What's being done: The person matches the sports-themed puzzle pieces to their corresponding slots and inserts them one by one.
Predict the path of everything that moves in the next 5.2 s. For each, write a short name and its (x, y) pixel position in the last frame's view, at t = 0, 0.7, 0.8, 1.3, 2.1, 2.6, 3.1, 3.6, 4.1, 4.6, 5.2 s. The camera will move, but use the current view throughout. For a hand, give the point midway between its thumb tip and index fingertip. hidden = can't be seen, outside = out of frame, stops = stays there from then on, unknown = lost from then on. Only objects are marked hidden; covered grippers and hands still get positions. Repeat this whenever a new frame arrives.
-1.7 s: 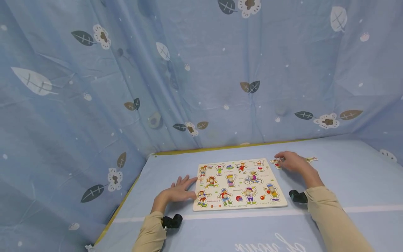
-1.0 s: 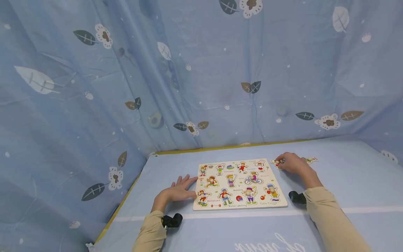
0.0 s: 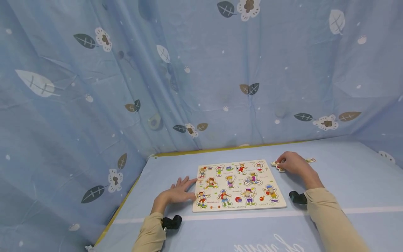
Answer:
puzzle piece of child in white top and red shorts: (278, 166) (275, 158) (275, 157) (274, 155) (272, 151) (270, 149) (266, 150) (258, 160) (260, 167) stops
right hand: (277, 166) (274, 158) (274, 157) (272, 156) (271, 152) (270, 150) (265, 151) (256, 160) (261, 169) stops

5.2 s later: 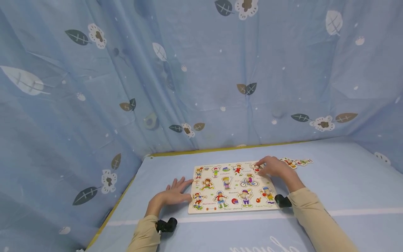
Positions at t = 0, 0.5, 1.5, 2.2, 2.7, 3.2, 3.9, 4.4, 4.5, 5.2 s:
right hand: (257, 171) (256, 171) (256, 170) (257, 166) (260, 159) (270, 152) (281, 152) (288, 162) stops

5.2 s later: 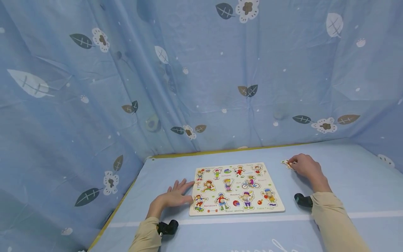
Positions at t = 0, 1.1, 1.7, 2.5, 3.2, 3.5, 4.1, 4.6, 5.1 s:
puzzle piece of child in red sports kit: (288, 164) (287, 161) (284, 158) (278, 160) (277, 157) (276, 157) (247, 167) (239, 172) (238, 172)
right hand: (290, 166) (288, 162) (284, 160) (278, 161) (277, 160) (275, 159) (248, 166) (240, 170) (238, 171)

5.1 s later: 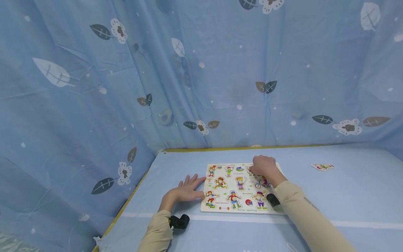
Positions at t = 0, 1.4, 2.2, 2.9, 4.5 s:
right hand: (251, 170) (253, 171) (251, 173) (260, 165) unknown

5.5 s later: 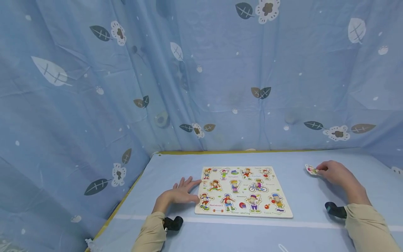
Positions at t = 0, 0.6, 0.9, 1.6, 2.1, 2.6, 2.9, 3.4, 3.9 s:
puzzle piece of child in green with pink hat: (313, 170) (312, 170) (311, 169) (290, 164) (258, 159) (235, 166) (231, 169) (226, 173) (223, 173)
right hand: (318, 173) (313, 171) (312, 170) (289, 166) (257, 161) (234, 166) (229, 169) (226, 176) (221, 178)

